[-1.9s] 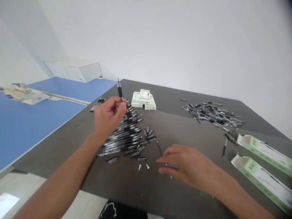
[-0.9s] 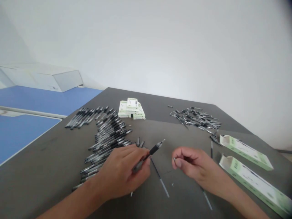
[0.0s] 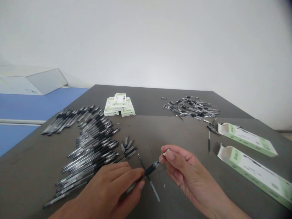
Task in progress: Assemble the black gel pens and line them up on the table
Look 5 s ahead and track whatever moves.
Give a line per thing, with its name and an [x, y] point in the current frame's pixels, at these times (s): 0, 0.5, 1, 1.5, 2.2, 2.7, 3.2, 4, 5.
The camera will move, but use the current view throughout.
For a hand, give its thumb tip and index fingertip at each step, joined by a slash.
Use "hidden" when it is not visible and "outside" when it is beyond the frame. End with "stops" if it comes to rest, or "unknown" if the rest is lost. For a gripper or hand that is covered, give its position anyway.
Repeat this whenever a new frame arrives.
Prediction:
black gel pen: [139, 179] [139, 180] [141, 179] [149, 184] [151, 188] hidden hidden [152, 192] [152, 190]
silver pen tip cone: [166, 152] [165, 159] [162, 162] [164, 162] [158, 164] [159, 171] [157, 164] [157, 166] [159, 165]
left hand: [139, 181]/[147, 181] [140, 181]/[147, 183] [141, 182]/[149, 180] [150, 193]/[150, 203] [152, 196]/[154, 209] unknown
right hand: [165, 154]/[159, 152] [165, 161]/[161, 156] [157, 167]/[158, 163] [156, 173]/[155, 163] [154, 174]/[141, 168] [161, 167]/[147, 175] [156, 169]/[145, 167] [153, 171]/[146, 168] [157, 166]/[151, 163]

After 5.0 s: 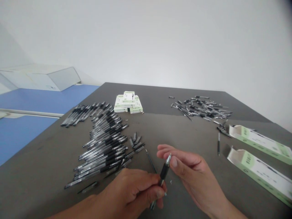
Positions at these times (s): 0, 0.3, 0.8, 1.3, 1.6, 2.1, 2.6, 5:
black gel pen: [161, 182] [161, 185] [161, 187] [162, 185] [153, 172] [184, 193] [171, 189] hidden
silver pen tip cone: [169, 159] [169, 162] [169, 165] [172, 167] [162, 143] [201, 168] [187, 164] hidden
clear and black pen cap: hidden hidden hidden hidden hidden [140, 151] [142, 153] [174, 156]
left hand: [165, 191]/[164, 209] [168, 196]/[166, 214] [166, 198]/[163, 216] [163, 195]/[164, 211] [154, 177]/[159, 196] [182, 211]/[166, 209] [169, 202]/[165, 208] unknown
right hand: [167, 160]/[161, 157] [168, 163]/[158, 163] [166, 167]/[160, 166] [180, 151]/[171, 145] [147, 150]/[143, 151] [143, 153]/[141, 153] [143, 156]/[142, 154] [176, 159]/[168, 148]

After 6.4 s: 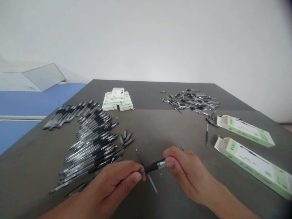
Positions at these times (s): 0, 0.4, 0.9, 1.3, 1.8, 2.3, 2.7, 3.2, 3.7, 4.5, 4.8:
black gel pen: [139, 173] [139, 173] [137, 168] [53, 192] [43, 202] [62, 190] [69, 192] [81, 186] [91, 182] [95, 178] [96, 176]
silver pen tip cone: [162, 164] [162, 166] [156, 159] hidden hidden hidden hidden hidden hidden hidden hidden
clear and black pen cap: [164, 163] [165, 165] [161, 157] [85, 172] [68, 185] [84, 178] [89, 181] [95, 177] [103, 175] [109, 173] hidden
clear and black pen cap: [76, 190] [76, 190] [76, 190] [76, 190] [76, 190] [76, 190] [76, 190] [76, 190] [78, 199] [84, 210] [84, 210]
left hand: [140, 175]/[143, 185] [139, 175]/[143, 185] [134, 170]/[142, 173] [68, 190]/[82, 175] [40, 212]/[55, 196] [46, 205]/[62, 189] [53, 203]/[63, 194] [64, 198]/[67, 194] [80, 191]/[82, 189] [79, 190]/[87, 185] [79, 189]/[87, 184]
right hand: [165, 162]/[166, 170] [164, 162]/[169, 174] [202, 162]/[166, 151] [198, 136]/[179, 152] [172, 140]/[165, 146] [151, 166]/[153, 164] [108, 184]/[102, 179] [110, 177]/[107, 173] [115, 182]/[113, 183] [97, 205]/[93, 197] [94, 202]/[90, 202]

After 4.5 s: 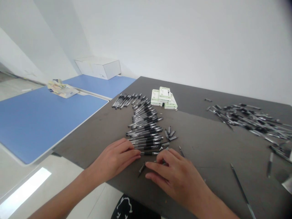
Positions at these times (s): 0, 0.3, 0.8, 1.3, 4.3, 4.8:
pen ink refill: [182, 152] [182, 152] [182, 152] [182, 152] [179, 123] [172, 124]
left hand: [137, 156]/[140, 155] [136, 155]/[140, 155] [137, 154]/[139, 154] [138, 153]/[139, 155] [201, 127]/[194, 132] unknown
right hand: [149, 173]/[146, 166] [145, 169]/[142, 168] [145, 172]/[143, 171] [171, 147]/[167, 145] [252, 121]/[249, 119] [255, 131]/[257, 128]

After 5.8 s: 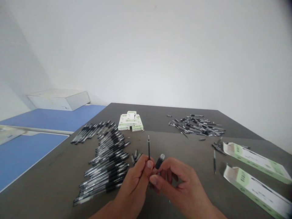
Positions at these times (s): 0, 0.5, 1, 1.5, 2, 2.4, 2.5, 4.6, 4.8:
pen ink refill: [149, 161] [158, 157] [203, 147] [202, 155] [179, 164] [152, 168] [150, 168] hidden hidden
clear pen barrel with black grip: [156, 170] [155, 178] [159, 186] [157, 187] [158, 184] [149, 174] [148, 173] hidden hidden
silver pen tip cone: hidden hidden hidden hidden hidden hidden hidden [209, 131] [195, 137]
left hand: [152, 161]/[153, 174] [156, 164]/[158, 177] [160, 175]/[160, 204] [160, 176]/[150, 203] [161, 173]/[151, 202] [151, 165]/[146, 191] [149, 164]/[146, 189] unknown
right hand: [150, 177]/[154, 179] [155, 157]/[149, 159] [208, 138]/[199, 141] [203, 146]/[199, 153] [180, 155]/[178, 155] [245, 122]/[227, 121] [236, 123]/[226, 124] [207, 131]/[208, 134] [197, 135]/[194, 138]

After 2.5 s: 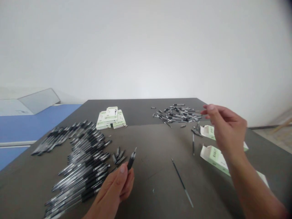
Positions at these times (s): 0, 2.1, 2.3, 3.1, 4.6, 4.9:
pen ink refill: [129, 166] hidden hidden [143, 174] hidden hidden
clear pen barrel with black grip: [126, 173] hidden hidden [136, 177] [138, 179] [138, 180]
silver pen tip cone: hidden [189, 118] [175, 126] [158, 159] [160, 167] [160, 169]
right hand: [207, 108]/[200, 110] [187, 119]/[188, 121] [175, 124]/[174, 128] [158, 162]/[153, 159] [161, 166]/[159, 164] [161, 169]/[155, 165]

